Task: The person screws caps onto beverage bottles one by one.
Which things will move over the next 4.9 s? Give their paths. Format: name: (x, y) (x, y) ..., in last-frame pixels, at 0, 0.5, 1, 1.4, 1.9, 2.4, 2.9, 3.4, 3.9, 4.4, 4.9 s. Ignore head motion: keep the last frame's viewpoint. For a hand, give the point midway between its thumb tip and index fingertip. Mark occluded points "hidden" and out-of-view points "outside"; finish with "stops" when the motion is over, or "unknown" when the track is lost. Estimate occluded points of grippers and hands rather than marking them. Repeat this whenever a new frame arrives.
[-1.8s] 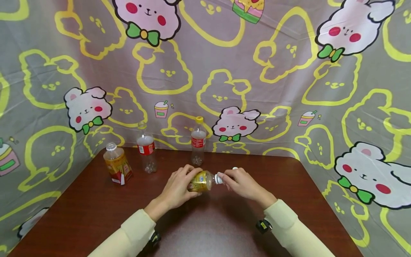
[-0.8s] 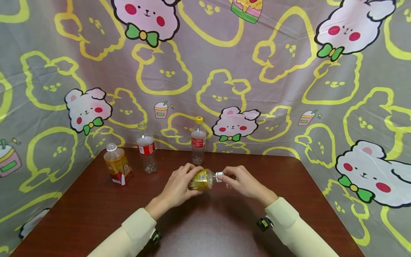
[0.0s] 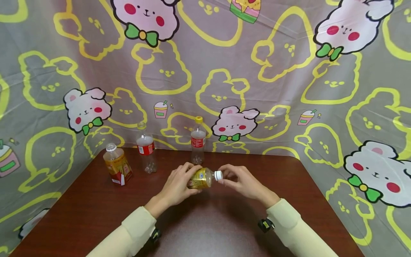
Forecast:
white bottle cap: (219, 176) (220, 173) (218, 176) (218, 178) (221, 178) (219, 181) (220, 182) (219, 180) (217, 185) (219, 182) (219, 180)
left hand: (201, 179) (203, 179) (201, 181) (202, 182) (204, 182) (203, 185) (204, 186) (203, 185) (201, 188) (202, 185) (203, 184)
right hand: (218, 178) (222, 179) (218, 179) (218, 181) (220, 182) (218, 185) (220, 186) (219, 183) (216, 188) (218, 187) (216, 182)

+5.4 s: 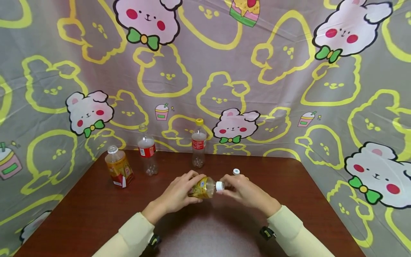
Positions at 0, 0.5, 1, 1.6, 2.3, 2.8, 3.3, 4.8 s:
yellow-label tea bottle: (196, 187) (198, 187) (196, 189) (197, 188) (196, 188) (191, 182) (181, 166) (179, 147)
white bottle cap: (220, 186) (221, 186) (219, 188) (220, 185) (218, 185) (211, 176) (191, 153) (179, 132)
left hand: (204, 189) (205, 188) (203, 190) (204, 189) (202, 189) (197, 182) (184, 163) (179, 144)
right hand: (218, 190) (221, 191) (218, 193) (220, 190) (216, 191) (224, 184) (238, 170) (240, 182)

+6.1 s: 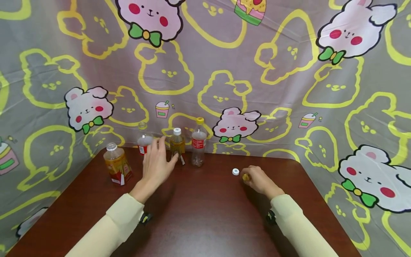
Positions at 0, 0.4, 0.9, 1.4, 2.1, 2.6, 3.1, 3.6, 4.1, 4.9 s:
clear red-label cola bottle: (145, 147) (145, 147) (148, 148) (152, 148) (181, 169) (186, 181) (189, 185) stops
yellow bottle cap: (245, 177) (246, 173) (239, 172) (236, 171) (232, 174) (227, 178) (223, 182) stops
left hand: (171, 146) (149, 138) (146, 140) (154, 142) (187, 166) (196, 179) (200, 185) stops
right hand: (243, 179) (243, 175) (237, 173) (234, 174) (231, 176) (224, 180) (221, 185) (221, 186) (225, 184) (221, 187)

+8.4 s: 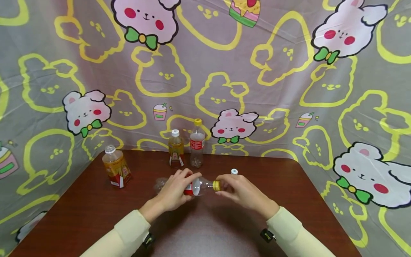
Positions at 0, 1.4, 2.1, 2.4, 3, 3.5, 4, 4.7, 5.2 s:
clear red-label cola bottle: (186, 186) (184, 190) (186, 185) (185, 188) (185, 186) (184, 180) (169, 157) (157, 147) (159, 147)
yellow bottle cap: (217, 186) (215, 187) (218, 182) (216, 186) (217, 185) (214, 175) (174, 139) (152, 124) (156, 124)
left hand: (198, 187) (197, 190) (199, 185) (197, 189) (198, 187) (197, 179) (173, 153) (157, 138) (159, 139)
right hand: (216, 189) (214, 190) (214, 186) (214, 191) (216, 190) (220, 180) (235, 166) (232, 169) (231, 178)

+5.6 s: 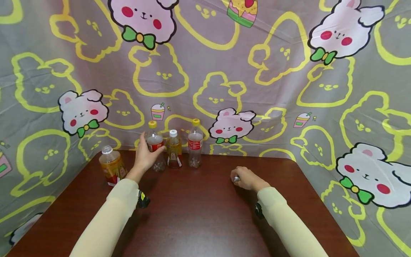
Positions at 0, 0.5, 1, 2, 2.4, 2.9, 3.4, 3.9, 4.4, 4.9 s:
orange-label tea bottle: (113, 167) (113, 167) (113, 167) (119, 162) (142, 162) (170, 170) (182, 176) (185, 180) stops
white bottle cap: (236, 178) (235, 171) (235, 166) (227, 169) (225, 169) (219, 172) (213, 176) (211, 179) stops
left hand: (153, 139) (146, 134) (110, 142) (119, 156) (145, 160) (180, 171) (192, 176) (196, 180) stops
right hand: (234, 182) (231, 174) (232, 169) (225, 171) (223, 171) (217, 174) (211, 178) (210, 181) (209, 185) (214, 182)

